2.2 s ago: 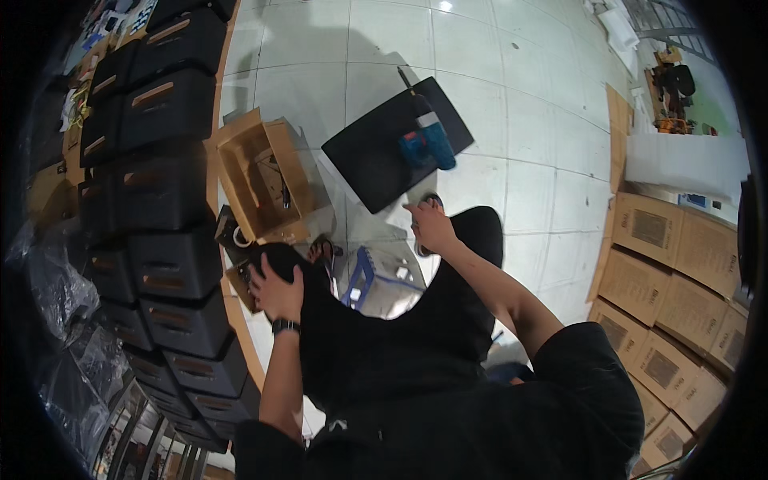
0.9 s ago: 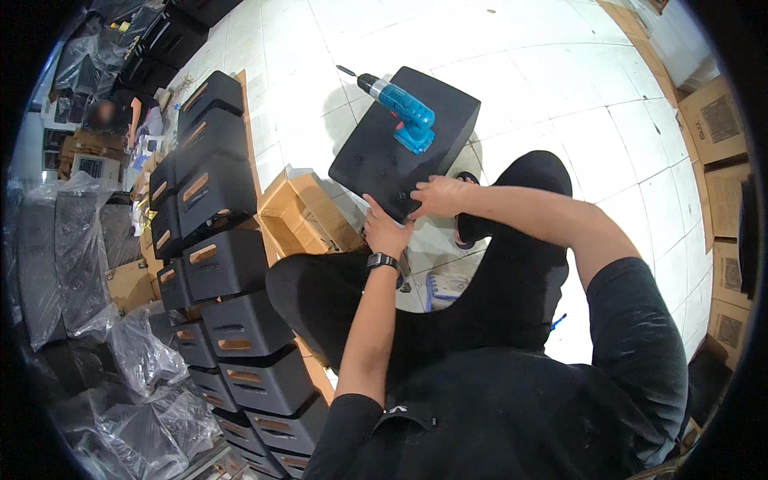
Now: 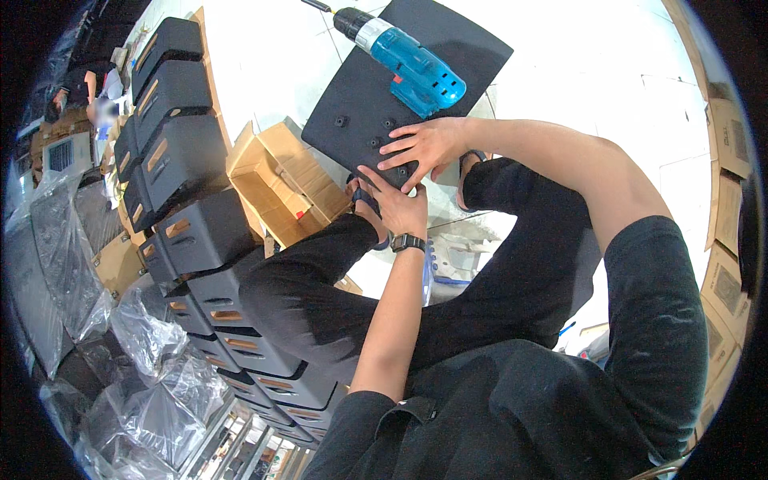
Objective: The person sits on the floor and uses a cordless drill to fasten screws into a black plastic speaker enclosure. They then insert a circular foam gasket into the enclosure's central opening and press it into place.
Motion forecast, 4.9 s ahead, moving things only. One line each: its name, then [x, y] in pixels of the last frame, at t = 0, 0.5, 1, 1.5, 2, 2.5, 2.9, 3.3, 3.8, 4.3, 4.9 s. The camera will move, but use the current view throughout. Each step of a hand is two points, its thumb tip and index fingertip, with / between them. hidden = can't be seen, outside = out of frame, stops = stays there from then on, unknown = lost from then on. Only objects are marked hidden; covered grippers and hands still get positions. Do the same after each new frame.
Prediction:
left hand: [420, 185]/[358, 168] [434, 203]/[375, 179] [432, 204]/[378, 179] [432, 198]/[376, 179] [431, 207]/[379, 179] [433, 205]/[378, 181] [435, 207]/[378, 183] [436, 207]/[378, 182] [426, 199]/[376, 178] [434, 203]/[378, 183] [439, 205]/[380, 182]
right hand: [436, 179]/[403, 196] [431, 172]/[399, 192] [423, 165]/[403, 188] [424, 165]/[405, 186] [425, 162]/[406, 188] [425, 164]/[407, 188] [429, 173]/[404, 191] [428, 175]/[403, 192] [428, 174]/[403, 190] [409, 170]/[397, 166] [413, 182]/[403, 173]

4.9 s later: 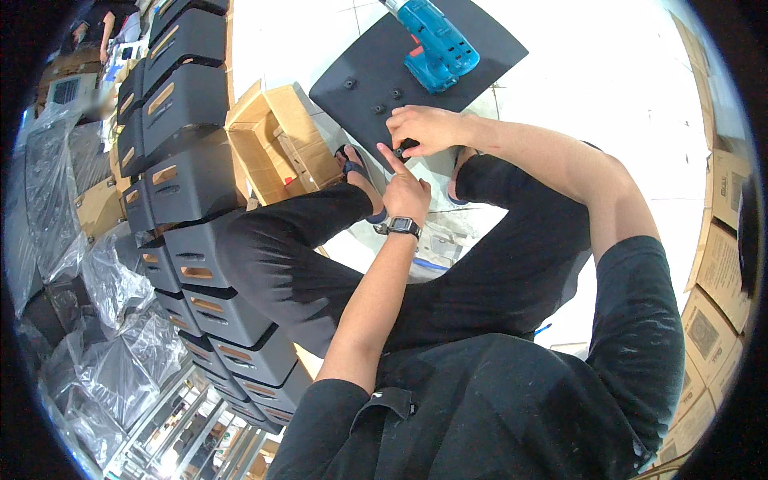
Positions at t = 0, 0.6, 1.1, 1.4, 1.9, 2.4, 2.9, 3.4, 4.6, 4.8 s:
small black rubber foot: [378, 109] [378, 109] [378, 109] [378, 109] [378, 109] [365, 120] [465, 129] [485, 41] stops
left hand: [430, 186]/[375, 154] [419, 185]/[372, 150] [417, 183]/[371, 148] [417, 184]/[371, 150] [416, 182]/[377, 151] [369, 126]/[355, 107] [458, 134]/[450, 122] [490, 45]/[483, 37] stops
right hand: [407, 158]/[399, 148] [432, 155]/[402, 163] [425, 152]/[400, 163] [425, 153]/[400, 166] [430, 164]/[401, 174] [494, 99]/[498, 65] [489, 96]/[515, 59] [467, 74]/[503, 53] stops

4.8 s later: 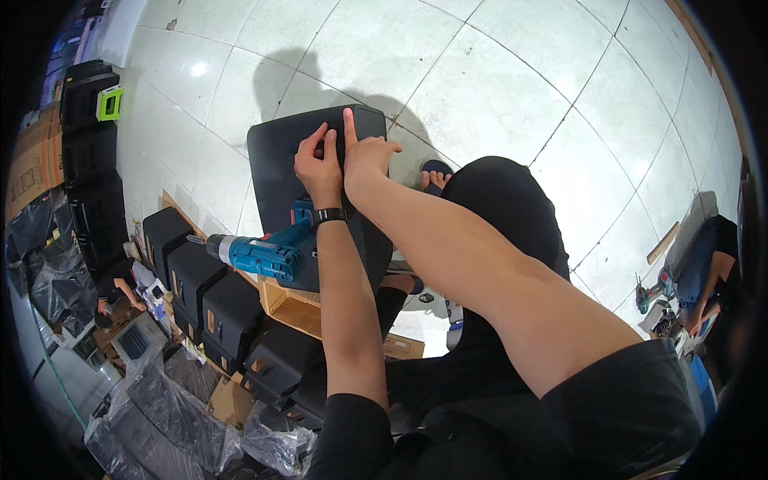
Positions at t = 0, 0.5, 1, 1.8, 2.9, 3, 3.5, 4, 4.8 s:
left hand: [333, 132]/[325, 126] [339, 130]/[334, 121] [328, 108]/[306, 85] [292, 159]/[338, 120] [299, 161]/[354, 118] [299, 162]/[353, 119] [358, 191]/[351, 156] [382, 155]/[357, 125] [384, 155]/[356, 122]
right hand: [354, 168]/[352, 111] [352, 164]/[350, 111] [359, 162]/[357, 109] [353, 174]/[357, 119] [375, 174]/[373, 111] [375, 178]/[370, 113] [413, 129]/[347, 108] [384, 110]/[332, 124] [382, 108]/[332, 119]

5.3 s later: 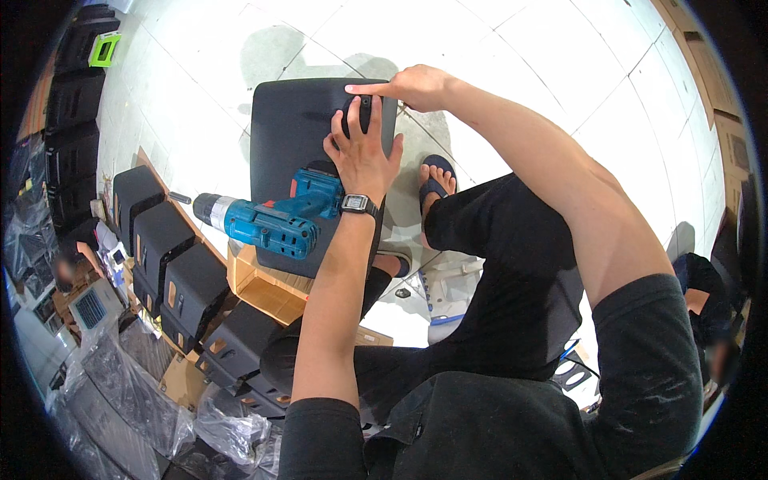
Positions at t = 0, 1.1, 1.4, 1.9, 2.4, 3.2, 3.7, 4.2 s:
left hand: [398, 137]/[377, 99] [345, 281]/[318, 253] [303, 262]/[269, 252] [322, 224]/[277, 236] [326, 223]/[276, 236] [326, 226]/[278, 235] [309, 237]/[266, 241] [281, 262]/[262, 242]
right hand: [403, 92]/[350, 92] [417, 65]/[404, 15] [400, 275]/[376, 237] [305, 275]/[271, 263] [266, 221]/[258, 200] [309, 201]/[271, 235] [280, 232]/[256, 205] [293, 254]/[276, 215]

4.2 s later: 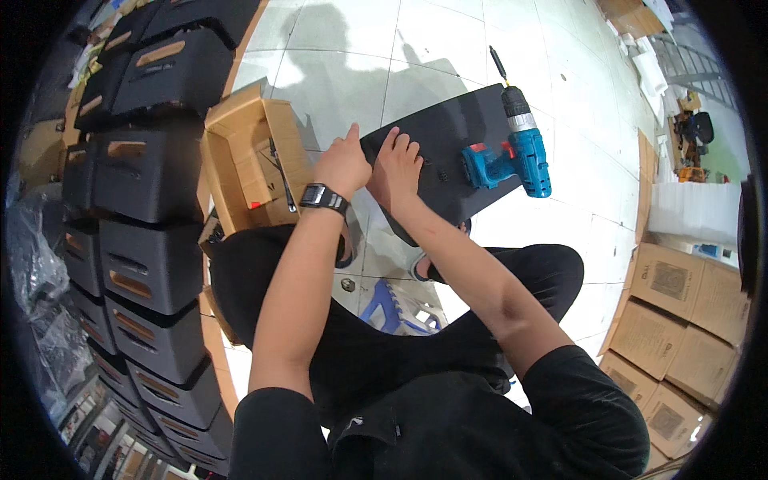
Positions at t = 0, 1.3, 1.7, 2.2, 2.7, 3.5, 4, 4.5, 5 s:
small black rubber foot: [427, 162] [427, 162] [427, 162] [427, 162] [427, 162] [427, 162] [427, 162] [426, 157] [385, 139]
left hand: [358, 159]/[353, 129] [348, 131]/[356, 115] [383, 171]/[358, 133] [424, 183]/[374, 141] stops
right hand: [364, 166]/[400, 132] [350, 148]/[395, 123] [413, 86]/[418, 94] [401, 122]/[379, 109] [431, 132]/[369, 142] [404, 119]/[371, 143] [400, 121]/[368, 144] [435, 168]/[424, 151] [397, 150]/[388, 137]

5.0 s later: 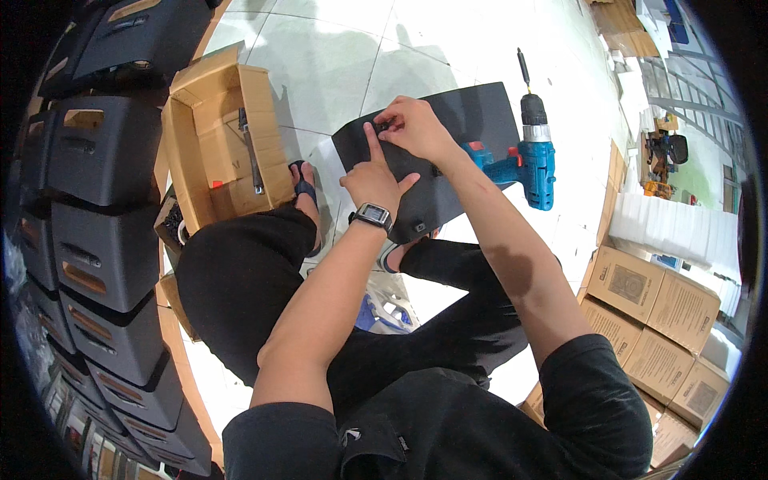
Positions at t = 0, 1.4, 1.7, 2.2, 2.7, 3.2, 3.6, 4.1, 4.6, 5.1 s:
small black rubber foot: [383, 125] [383, 124] [384, 126] [400, 128] [383, 126] stops
right hand: [385, 136]/[378, 121] [384, 132]/[377, 120] [386, 134]/[381, 119] [405, 135]/[390, 115] [375, 134]/[386, 119] [386, 132]/[377, 118] [400, 119]/[369, 100] [401, 104]/[358, 124] [395, 106]/[357, 126] [394, 109]/[358, 126]

